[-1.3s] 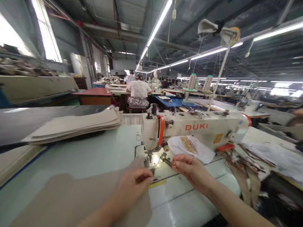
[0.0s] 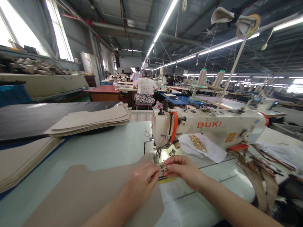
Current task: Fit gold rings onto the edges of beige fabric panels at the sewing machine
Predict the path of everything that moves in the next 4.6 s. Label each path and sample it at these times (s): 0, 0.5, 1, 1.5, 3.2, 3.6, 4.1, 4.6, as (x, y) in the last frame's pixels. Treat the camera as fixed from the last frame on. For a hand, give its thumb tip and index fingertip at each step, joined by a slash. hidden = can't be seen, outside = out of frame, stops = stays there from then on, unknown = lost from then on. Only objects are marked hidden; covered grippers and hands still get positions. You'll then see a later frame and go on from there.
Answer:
small gold ring: (163, 168) (162, 167) (160, 168) (161, 166) (157, 166) stops
small beige fabric tab: (161, 169) (160, 168) (159, 170) (159, 167) stops
right hand: (165, 167)/(164, 165) (164, 168)/(161, 167) (166, 173)/(159, 172) (165, 167)/(161, 167) (158, 165)/(158, 165) (158, 171)/(159, 168) (161, 166)/(162, 168) (160, 168)/(161, 169)

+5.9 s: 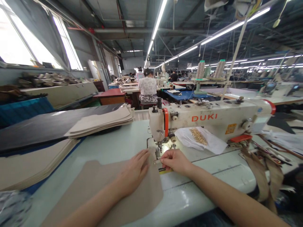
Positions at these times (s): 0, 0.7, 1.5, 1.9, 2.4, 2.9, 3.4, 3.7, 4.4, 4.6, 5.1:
beige fabric panel: (105, 188) (107, 195) (109, 193) (110, 191) (110, 192) (111, 187) (112, 184) (114, 183) (114, 183) (113, 184) (111, 186)
left hand: (147, 164)/(151, 153) (153, 161)/(155, 165) (152, 160)/(154, 165) (153, 160)/(155, 165) (153, 160)/(155, 165) (154, 160)/(155, 165) stops
right hand: (160, 162)/(161, 163) (156, 161)/(157, 163) (161, 162)/(161, 165) (161, 163)/(162, 166) (163, 169)/(163, 169) (158, 174)/(159, 171) (157, 175)/(157, 176) (157, 175)/(158, 177) (159, 170)/(159, 171) stops

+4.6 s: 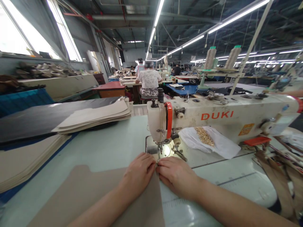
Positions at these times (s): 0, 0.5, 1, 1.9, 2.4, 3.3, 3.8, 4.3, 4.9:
beige fabric panel: (101, 194) (98, 198) (94, 202) (115, 181) (118, 173) (113, 183) (116, 175) stops
left hand: (154, 162)/(156, 168) (156, 162)/(156, 169) (153, 167)/(159, 168) (160, 157)/(165, 156) (159, 155)/(164, 154) (159, 155)/(163, 154) (160, 155)/(163, 154) (160, 153)/(162, 152) (160, 152)/(162, 153)
right hand: (158, 175)/(158, 175) (158, 175)/(158, 176) (157, 176)/(158, 176) (164, 165)/(164, 165) (165, 162)/(164, 162) (164, 168)/(165, 169) (164, 167)/(165, 167) (164, 165)/(164, 165) (164, 163)/(164, 165)

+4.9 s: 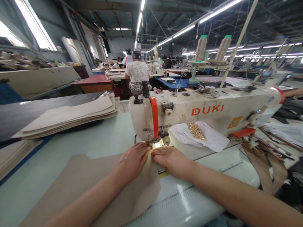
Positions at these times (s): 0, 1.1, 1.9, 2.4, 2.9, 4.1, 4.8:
beige fabric panel: (98, 184) outside (70, 111) (66, 113) stops
left hand: (149, 152)/(152, 152) outside (58, 122)/(54, 115) outside unknown
right hand: (154, 163)/(154, 165) (151, 175)/(152, 177) (154, 172)/(155, 179) (154, 173)/(155, 178) (154, 171)/(155, 176) (125, 214)/(115, 194) (126, 212)/(117, 193)

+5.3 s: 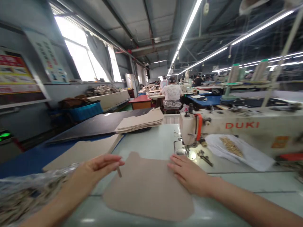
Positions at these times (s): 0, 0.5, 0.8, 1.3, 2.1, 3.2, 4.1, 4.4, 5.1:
beige fabric panel: (149, 188) (153, 161) stops
small gold ring: hidden hidden hidden hidden (224, 141) (188, 160) (184, 157) stops
small beige fabric tab: (119, 172) (195, 168) (194, 164) (182, 160) (185, 157) (186, 161) (181, 158) (181, 159) (184, 157)
left hand: (121, 163)/(120, 161) (191, 168)/(193, 168) (192, 163)/(191, 167) (184, 158)/(184, 162) (185, 156)/(186, 161) (186, 162)/(188, 165) (185, 158)/(183, 157) (182, 160)/(181, 161) (184, 159)/(179, 161)
right hand: (175, 176)/(166, 168) (199, 166)/(195, 171) (200, 162)/(201, 167) unknown

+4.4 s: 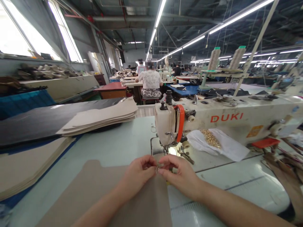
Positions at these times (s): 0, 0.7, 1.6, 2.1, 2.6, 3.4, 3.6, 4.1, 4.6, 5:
beige fabric panel: (108, 192) (108, 192) (108, 192) (106, 195) (107, 205) (109, 207) (110, 204) (110, 200) (114, 197) (112, 198)
small gold ring: (157, 169) (158, 166) (159, 166) (163, 165) (159, 165) (163, 163) hidden hidden hidden hidden
small beige fabric tab: (157, 168) (160, 164) (161, 167) (166, 166) (162, 165) (165, 162) (166, 163) stops
left hand: (157, 169)/(157, 170) (160, 168)/(154, 170) (158, 167)/(155, 169) (155, 173)/(158, 159) (159, 177)/(156, 157) (160, 165)/(162, 172) stops
right hand: (159, 172)/(158, 167) (165, 168)/(165, 170) (164, 167)/(163, 171) (170, 165)/(169, 167) (166, 167)/(166, 169) (166, 163)/(166, 169) (173, 168)/(171, 172) (169, 185)/(172, 183) (168, 178)/(167, 178) (168, 181)/(167, 182)

